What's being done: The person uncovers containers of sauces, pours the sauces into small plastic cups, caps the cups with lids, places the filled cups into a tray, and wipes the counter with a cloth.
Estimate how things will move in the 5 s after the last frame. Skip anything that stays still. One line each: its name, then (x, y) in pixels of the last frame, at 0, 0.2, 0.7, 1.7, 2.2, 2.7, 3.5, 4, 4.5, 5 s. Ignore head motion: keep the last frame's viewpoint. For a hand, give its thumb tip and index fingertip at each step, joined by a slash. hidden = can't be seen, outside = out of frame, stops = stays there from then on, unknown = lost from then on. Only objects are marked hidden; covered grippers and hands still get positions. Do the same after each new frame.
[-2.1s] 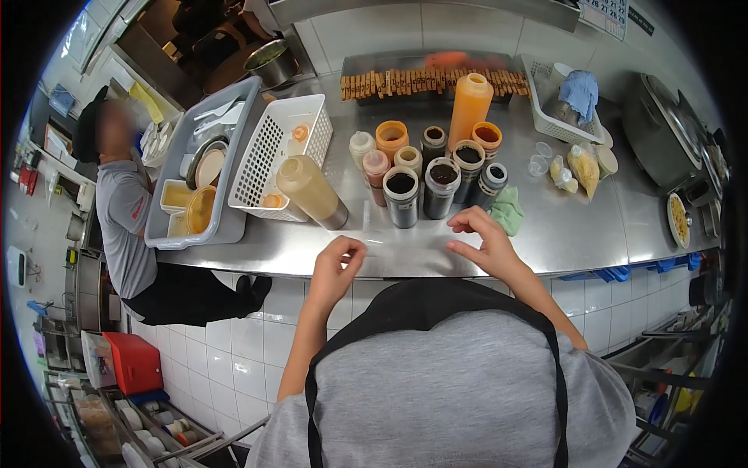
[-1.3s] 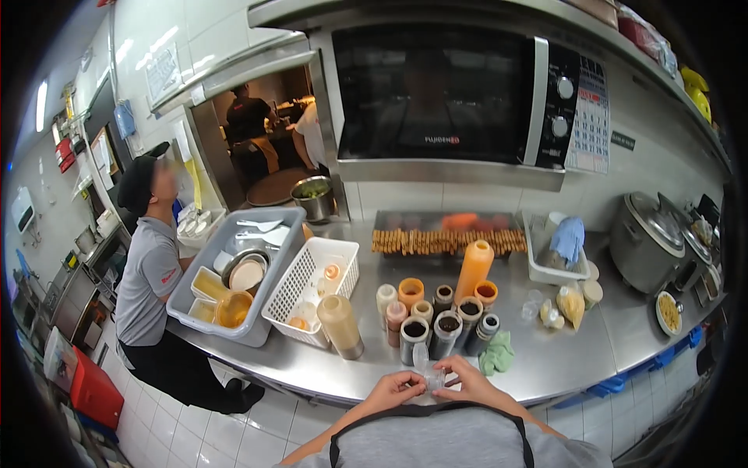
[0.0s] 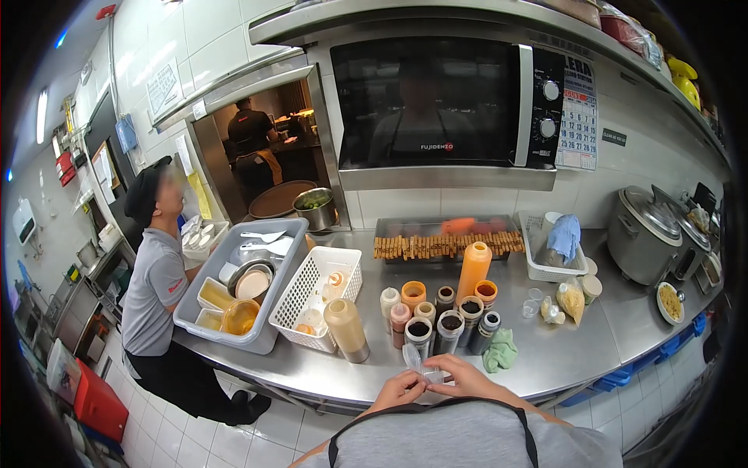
clear plastic cup with hinged lid: (430, 372) (435, 380) (525, 313) (516, 319) stops
translucent tub of dark sauce: hidden hidden hidden outside outside (428, 64) (387, 335) (394, 331) (390, 304) (405, 295)
round beige tub lid: hidden hidden hidden hidden hidden hidden (404, 307) (405, 314) (494, 261) (553, 300)
left hand: (425, 386)/(427, 384) (424, 392)/(429, 384) (383, 390)/(386, 382) (358, 367)/(355, 368) (357, 375)/(355, 377) unknown
right hand: (431, 389)/(426, 366) (451, 390)/(443, 368) (523, 338)/(534, 322) outside outside unknown

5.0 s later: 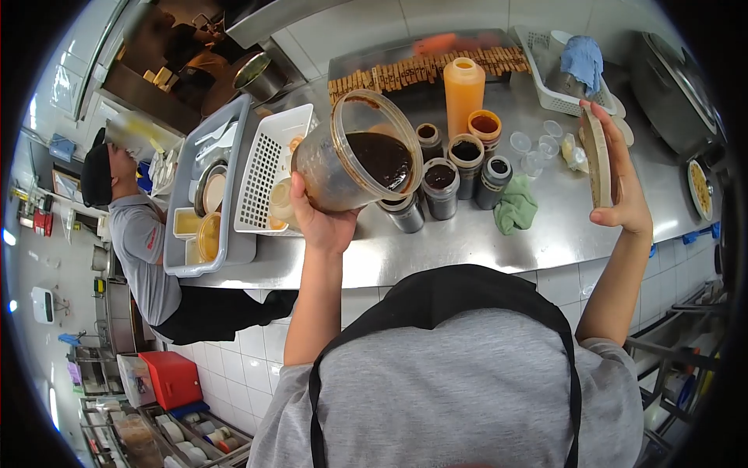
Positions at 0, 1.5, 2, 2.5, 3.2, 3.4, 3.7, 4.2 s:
translucent tub of dark sauce: (356, 154) (374, 142) (372, 142) (362, 142) stops
round beige tub lid: (596, 160) (604, 175) (593, 169) (579, 163) (536, 152) (572, 181) (561, 205) (576, 211)
left hand: (287, 176)/(326, 146) (301, 158)/(336, 131) (302, 158)/(322, 130) (292, 163)/(337, 134) stops
right hand: (593, 218)/(591, 107) (599, 226)/(598, 125) unknown

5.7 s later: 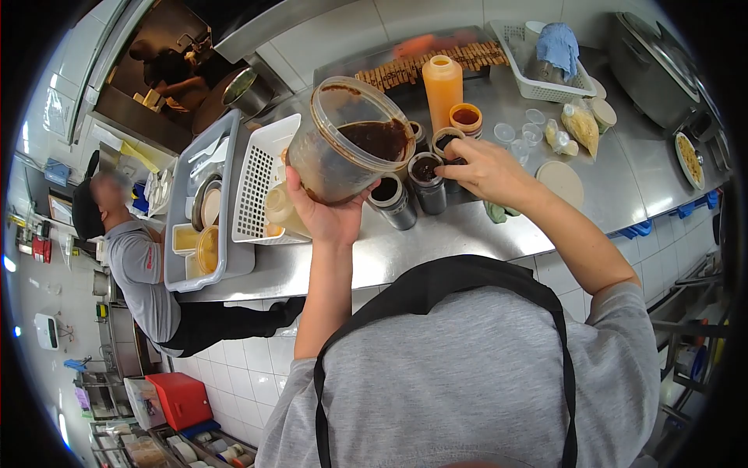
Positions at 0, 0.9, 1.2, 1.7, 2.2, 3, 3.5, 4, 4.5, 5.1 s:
translucent tub of dark sauce: (348, 143) (306, 156) (324, 161) (358, 170) (381, 175) (309, 90) outside hidden hidden hidden
round beige tub lid: (560, 186) (553, 183) (552, 184) (563, 150) (358, 147) (259, 30) hidden hidden hidden hidden
left hand: (287, 170)/(324, 139) (274, 194)/(344, 146) (278, 200)/(336, 158) (292, 205)/(349, 166) (336, 174)/(392, 153) (256, 129)/(310, 82) (166, 75)/outside unknown
right hand: (459, 178)/(448, 174) (542, 179)/(550, 148) (538, 199)/(564, 151) (552, 187)/(577, 90) (440, 200)/(356, 73) (334, 83)/outside (238, 48)/outside unknown

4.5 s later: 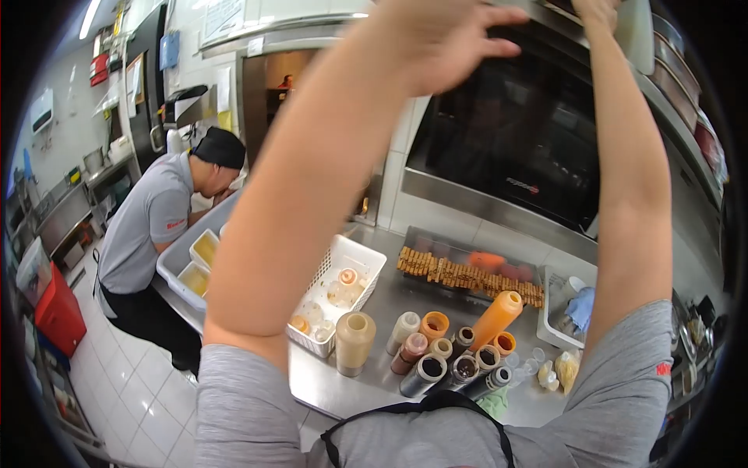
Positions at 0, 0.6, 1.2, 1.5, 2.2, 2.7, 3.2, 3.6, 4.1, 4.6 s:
green cloth: (493, 405) (493, 405) (493, 405) (493, 405) (493, 405) (489, 414) (458, 424) (503, 420) (456, 432) (435, 434)
left hand: outside (112, 352)/(112, 322) (116, 368)/(117, 341) (109, 370)/(110, 344) (288, 352)/(311, 323) (462, 435)/(466, 427) (461, 415)/(469, 411) (434, 429)/(440, 413) (448, 418)/(447, 422) (448, 426)/(442, 437)
right hand: outside outside outside outside (544, 412)/(551, 397) (486, 435)/(487, 430) (464, 437)/(468, 422) (505, 422)/(514, 415) (470, 437)/(472, 426) (451, 434)/(456, 427)

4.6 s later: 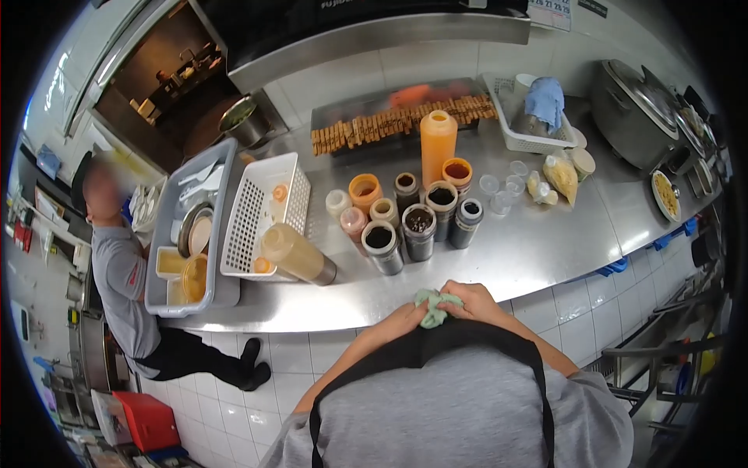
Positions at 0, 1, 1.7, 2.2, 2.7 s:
green cloth: (435, 307) (538, 245) stops
clear plastic cup with hinged lid: hidden hidden hidden (517, 219) (509, 233)
left hand: (432, 297)/(439, 309) (362, 337)/(359, 320) (369, 329)/(365, 317) (402, 324)/(390, 309) (494, 298)/(497, 277)
right hand: (440, 305)/(442, 294) (510, 156)/(510, 142) (504, 102)/(502, 98) (526, 231)/(517, 207) (504, 126)/(510, 122)

